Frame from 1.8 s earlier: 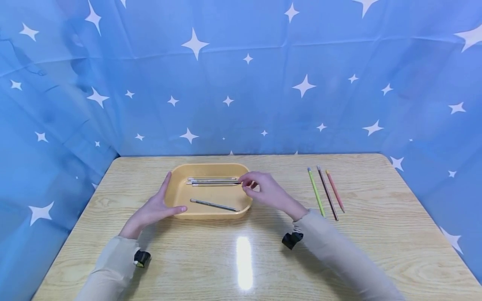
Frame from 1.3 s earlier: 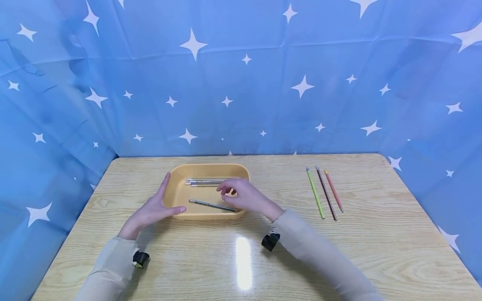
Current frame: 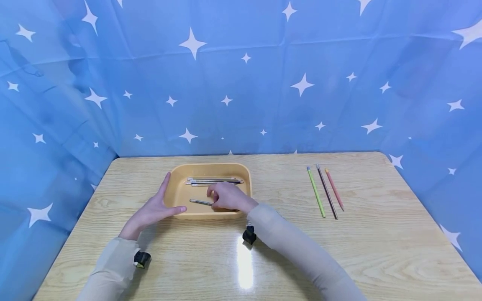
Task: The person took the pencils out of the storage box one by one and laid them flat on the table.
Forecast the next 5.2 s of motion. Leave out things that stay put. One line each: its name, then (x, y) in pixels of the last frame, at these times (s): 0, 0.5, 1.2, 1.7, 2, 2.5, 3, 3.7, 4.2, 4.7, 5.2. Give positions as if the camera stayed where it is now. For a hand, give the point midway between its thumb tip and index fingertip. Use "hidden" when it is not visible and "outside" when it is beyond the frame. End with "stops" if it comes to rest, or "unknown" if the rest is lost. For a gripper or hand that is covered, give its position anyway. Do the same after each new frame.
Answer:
teal pencil: (214, 205) (216, 202) (215, 198) (219, 187) (224, 184) (243, 179) (266, 184) (295, 190) (315, 192) (339, 194) (347, 192)
right hand: (216, 203) (216, 201) (214, 197) (219, 185) (225, 181) (246, 178) (267, 181) (296, 185) (316, 187) (339, 186) (349, 186)

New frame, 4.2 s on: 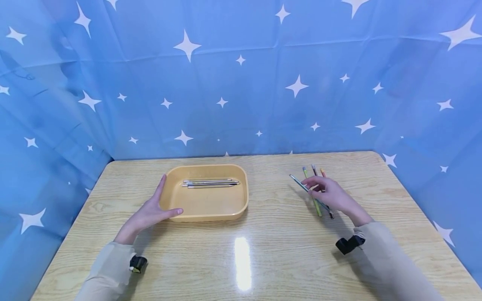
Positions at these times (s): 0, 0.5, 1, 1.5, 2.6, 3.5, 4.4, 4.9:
teal pencil: (310, 192) (334, 193) (342, 191) (338, 190) stops
right hand: (312, 187) (334, 186) (344, 185) (342, 184) (325, 185) (284, 201) (251, 196) (238, 198)

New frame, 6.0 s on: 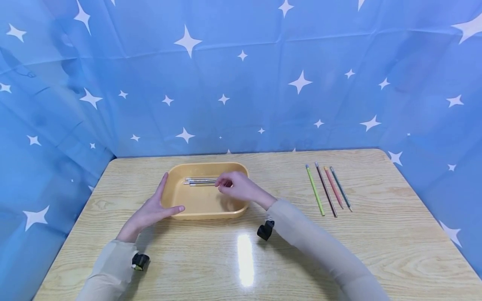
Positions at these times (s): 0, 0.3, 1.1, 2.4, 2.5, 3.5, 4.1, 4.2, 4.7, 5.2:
tan pencil: (212, 185) (212, 185) (212, 185) (214, 194) (214, 194) (215, 183) (230, 177) (235, 176) (250, 175) (266, 177)
right hand: (224, 188) (221, 187) (218, 185) (217, 189) (217, 190) (217, 182) (233, 175) (237, 174) (253, 172) (269, 173)

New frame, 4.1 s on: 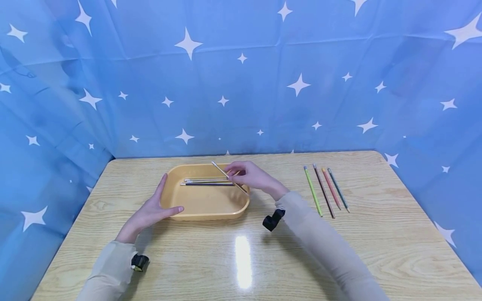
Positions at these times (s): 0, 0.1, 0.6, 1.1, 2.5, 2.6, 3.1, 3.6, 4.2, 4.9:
tan pencil: (230, 177) (234, 177) (250, 176) (265, 178) (304, 189) stops
right hand: (232, 176) (236, 175) (252, 173) (267, 174) (308, 183) (309, 183) (312, 183) (311, 185) (311, 184) (292, 186)

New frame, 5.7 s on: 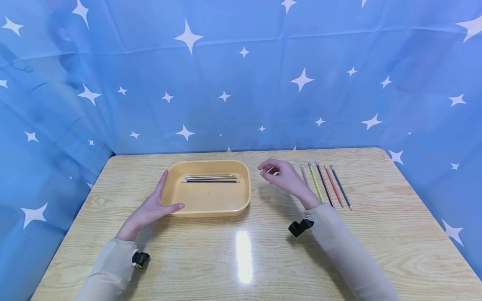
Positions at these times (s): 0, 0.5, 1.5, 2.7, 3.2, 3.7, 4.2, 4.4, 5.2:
right hand: (266, 172) (248, 170) (225, 178) (216, 182) (217, 182) (220, 186) (219, 188) (217, 192) (221, 185)

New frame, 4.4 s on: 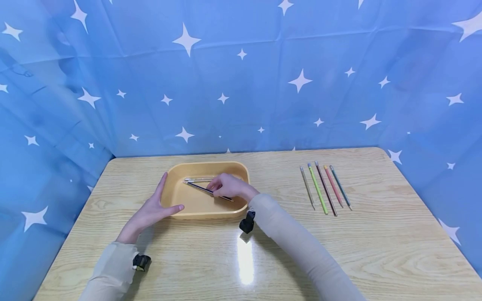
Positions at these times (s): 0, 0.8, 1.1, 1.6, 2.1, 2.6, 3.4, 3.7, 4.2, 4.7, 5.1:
dark navy pencil: (209, 191) (213, 184) (224, 176) (250, 175) (279, 182) (295, 181) (302, 184) (303, 184) (304, 186) (302, 186) (299, 186)
right hand: (216, 193) (221, 186) (232, 179) (258, 178) (286, 182) (301, 183) (308, 184) (309, 184) (310, 186) (308, 187) (306, 187)

